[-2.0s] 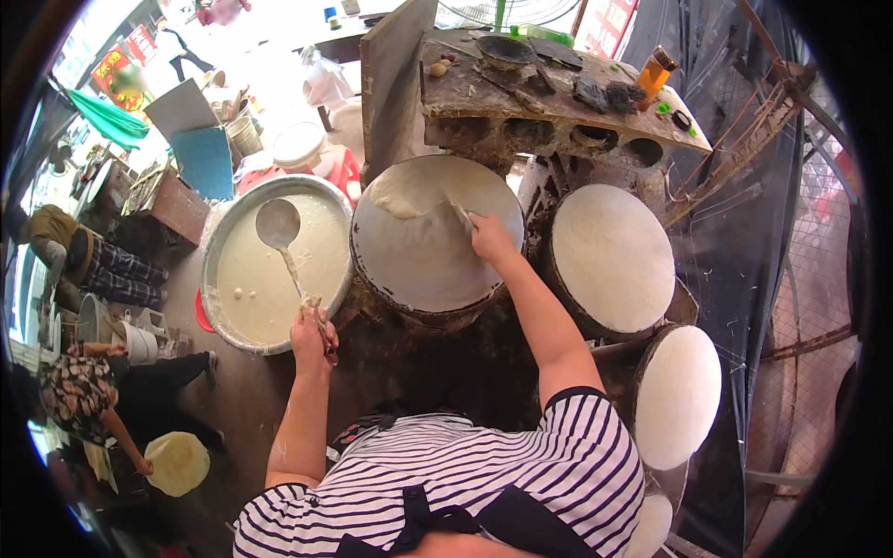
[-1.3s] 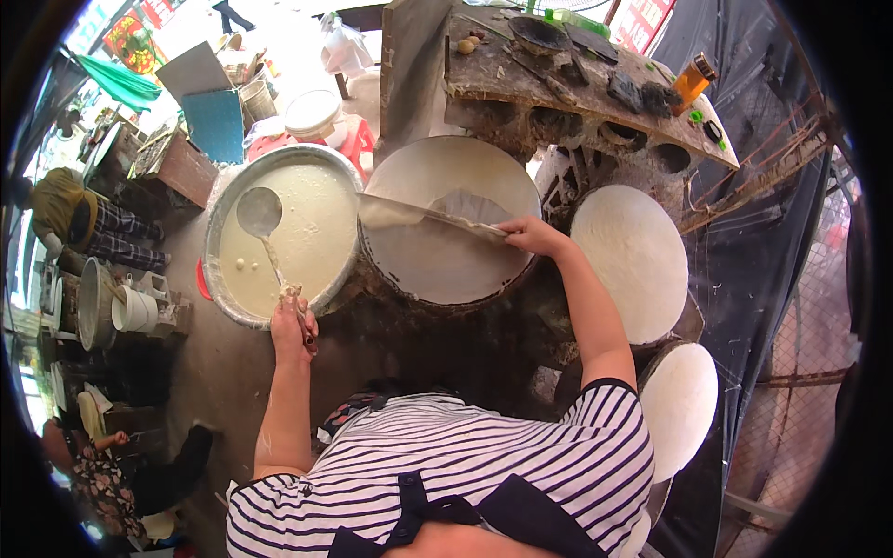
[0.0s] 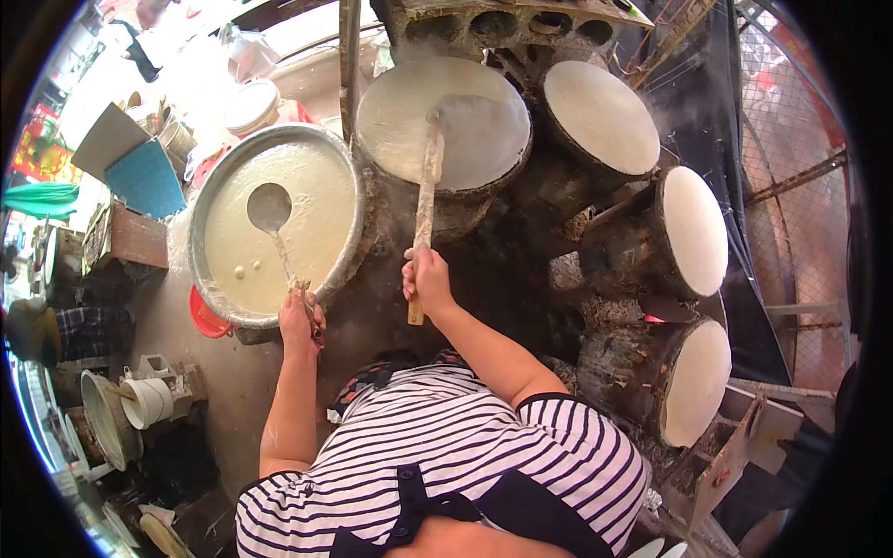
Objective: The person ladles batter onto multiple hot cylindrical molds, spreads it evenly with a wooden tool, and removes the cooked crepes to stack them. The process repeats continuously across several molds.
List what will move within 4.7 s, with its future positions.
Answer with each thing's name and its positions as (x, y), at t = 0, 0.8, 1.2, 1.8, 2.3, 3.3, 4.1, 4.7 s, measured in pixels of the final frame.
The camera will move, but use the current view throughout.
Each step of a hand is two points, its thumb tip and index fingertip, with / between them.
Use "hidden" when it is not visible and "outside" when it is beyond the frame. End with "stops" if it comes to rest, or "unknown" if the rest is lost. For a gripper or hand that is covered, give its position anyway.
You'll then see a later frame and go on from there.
metal ladle: (278, 240) (290, 230) (307, 222) (334, 220) (343, 217) (314, 231) (341, 196) (366, 164)
long flat spreader with wooden handle: (424, 216) (452, 211) (470, 208) (493, 201) (489, 191) (516, 120) (494, 127) (463, 135)
left hand: (298, 285)/(307, 285) (310, 271)/(319, 274) (325, 265)/(333, 266) (352, 256)/(360, 258) (361, 258)/(368, 261) (336, 271)/(345, 278) (359, 246)/(367, 254) (385, 220)/(390, 230)
right hand: (418, 243)/(404, 254) (453, 229)/(445, 246) (470, 228)/(466, 246) (501, 221)/(498, 245) (513, 213)/(515, 223) (527, 149)/(528, 130) (515, 174)/(514, 155) (500, 180)/(492, 156)

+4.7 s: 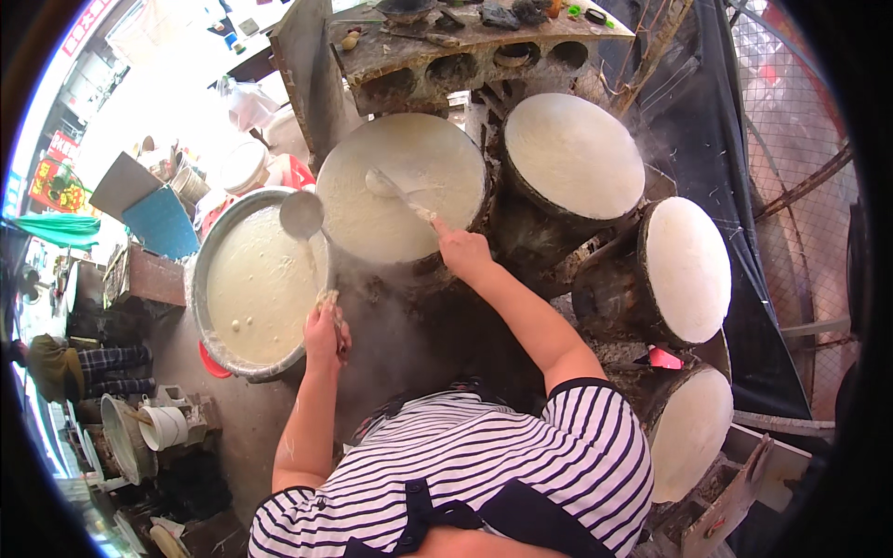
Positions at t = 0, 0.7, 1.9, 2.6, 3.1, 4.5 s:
metal ladle: (310, 248) (341, 232) (275, 290) (293, 261) (298, 268) (252, 336)
long flat spreader with wooden handle: (409, 202) (378, 246) (295, 319) (312, 267) (314, 269) (260, 366)
thin round cooked crepe: (691, 432) (691, 432) (691, 432) (726, 449) outside outside
left hand: (330, 299)/(337, 307) (315, 256)/(314, 265) (278, 310)/(291, 300) (309, 267)/(316, 260) (297, 274)/(303, 272) (247, 355)/(261, 351)
right hand: (451, 244)/(441, 219) (399, 291)/(405, 270) (413, 332)/(420, 323) (714, 487)/(709, 485) outside (390, 463)/(391, 457)

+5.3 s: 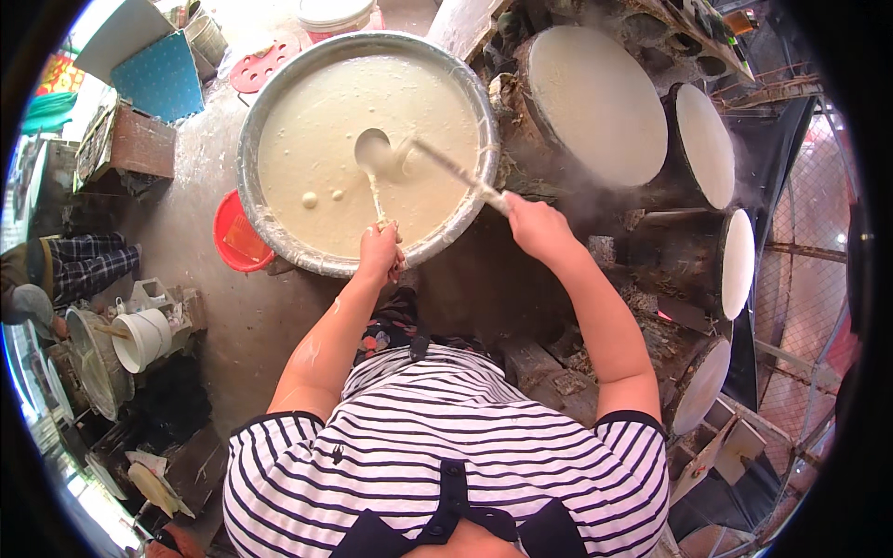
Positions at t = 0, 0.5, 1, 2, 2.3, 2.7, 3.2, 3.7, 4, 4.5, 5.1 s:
metal ladle: (374, 179) (413, 179) (394, 74) (714, 330) (702, 472) (626, 521) (600, 505) (611, 501) (621, 498) (645, 498) (662, 483)
long flat spreader with wooden handle: (467, 179) (471, 197) (637, 58) (643, 382) (606, 482) (541, 507) (558, 491) (575, 491) (576, 492) (576, 495) (585, 503)
left hand: (395, 224)/(396, 236) (415, 202)/(417, 210) (366, 192)/(394, 222) (673, 346)/(660, 356) (699, 455)/(691, 458) (626, 503)/(625, 500) (606, 476)/(609, 476) (619, 470)/(625, 474) (624, 468)/(629, 472) (633, 474)/(632, 474) (647, 465)/(645, 460)
right hand: (515, 216)/(513, 212) (508, 219)/(508, 219) (704, 141)/(680, 97) (595, 408)/(589, 403) (571, 476)/(569, 471) (527, 487)/(527, 482) (556, 471)/(556, 465) (569, 471)/(568, 478) (567, 471)/(566, 477) (572, 476)/(570, 479) (579, 482)/(577, 484)

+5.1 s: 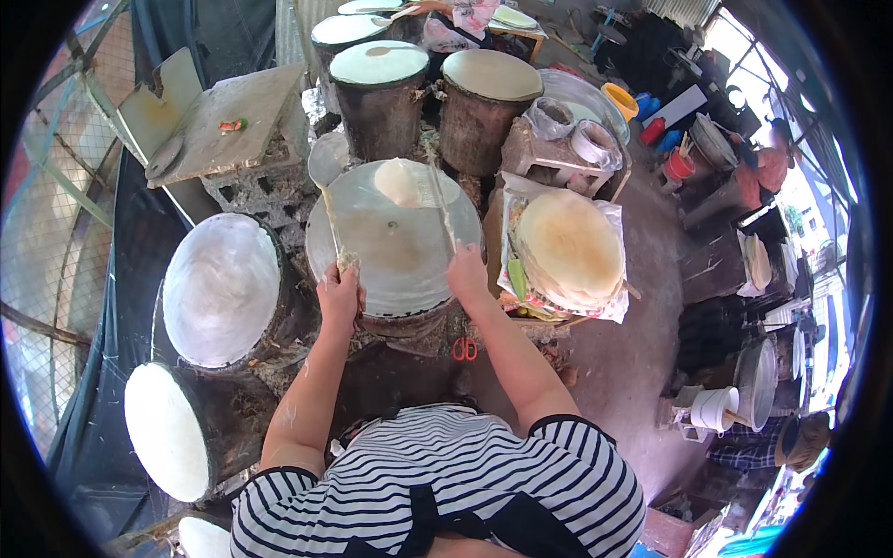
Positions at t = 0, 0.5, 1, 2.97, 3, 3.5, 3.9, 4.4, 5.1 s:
metal ladle: (328, 199) (318, 211) (302, 224) (262, 297) (262, 299) (257, 300) (264, 298) (291, 298) (340, 288)
long flat spreader with wooden handle: (445, 209) (410, 222) (394, 226) (405, 258) (408, 259) (353, 325) (351, 327) (389, 330) (418, 324)
left hand: (356, 263)/(357, 273) (347, 276)/(349, 282) (337, 283)/(342, 287) (320, 350)/(326, 355) (318, 351)/(325, 355) (295, 366)/(299, 371) (295, 366)/(299, 372) (318, 361)/(322, 368) (365, 354)/(368, 361)
right hand: (450, 260)/(450, 252) (429, 270)/(428, 261) (422, 264)/(419, 255) (469, 247)/(457, 237) (477, 255)/(468, 244) (356, 344)/(347, 359) (355, 343)/(349, 361) (396, 345)/(389, 365) (432, 342)/(430, 363)

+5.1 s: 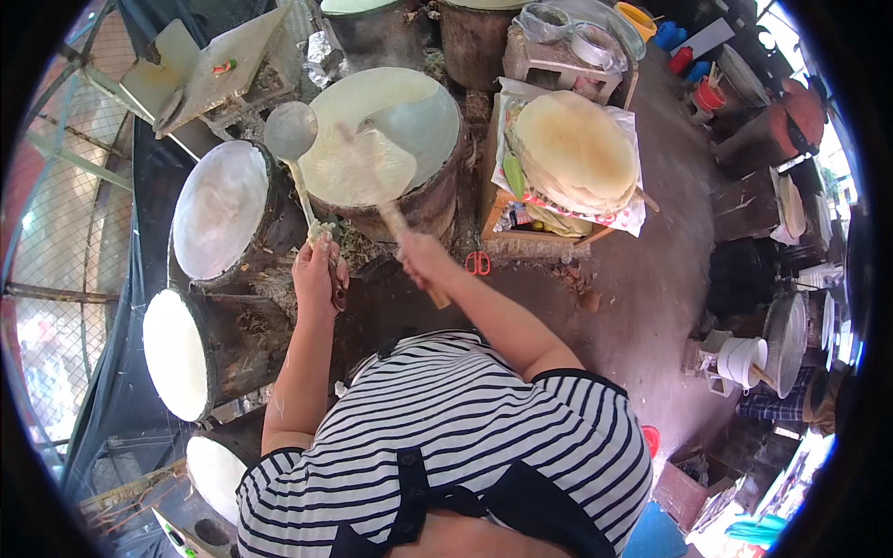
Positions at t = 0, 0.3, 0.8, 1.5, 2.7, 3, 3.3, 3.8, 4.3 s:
metal ladle: (296, 173) (302, 165) (321, 155) (307, 159) (318, 157) (314, 162) (308, 168) (318, 143) (304, 176)
long flat spreader with wooden handle: (392, 215) (434, 185) (434, 174) (429, 125) (448, 113) (442, 128) (433, 146) (427, 157) (342, 173)
left hand: (322, 236)/(327, 244) (333, 229)/(338, 238) (354, 217)/(358, 227) (341, 215)/(346, 226) (347, 213)/(354, 223) (345, 213)/(351, 222) (335, 216)/(342, 225) (336, 196)/(331, 189) (296, 200)/(299, 207)
right hand: (407, 232)/(407, 256) (442, 208)/(444, 233) (453, 196)/(460, 219) (467, 161)/(463, 155) (469, 168)/(470, 146) (461, 174)/(458, 148) (447, 173)/(439, 147) (436, 204)/(441, 180) (371, 223)/(376, 204)

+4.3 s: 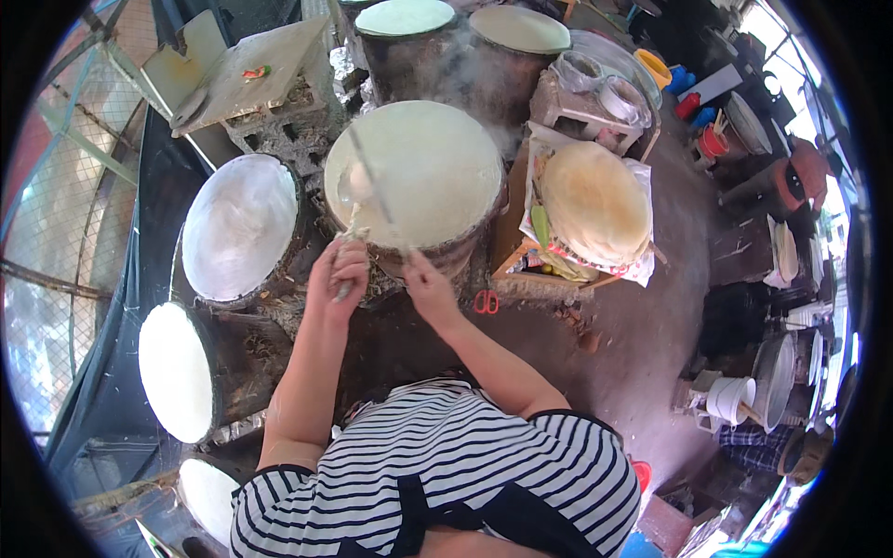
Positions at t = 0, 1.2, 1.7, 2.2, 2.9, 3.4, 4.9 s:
metal ladle: (354, 212) (280, 414) outside outside outside outside (543, 555)
long flat spreader with wooden handle: (385, 209) (333, 314) outside outside (532, 546) outside (550, 550)
left hand: (342, 236)/(347, 244) (316, 433)/(332, 420) outside outside (537, 556)/(525, 555) outside outside
right hand: (412, 266)/(417, 246) (399, 339)/(382, 314) outside (511, 554)/(509, 549) (380, 469)/(384, 467) (333, 318)/(335, 320) (328, 294)/(328, 299)

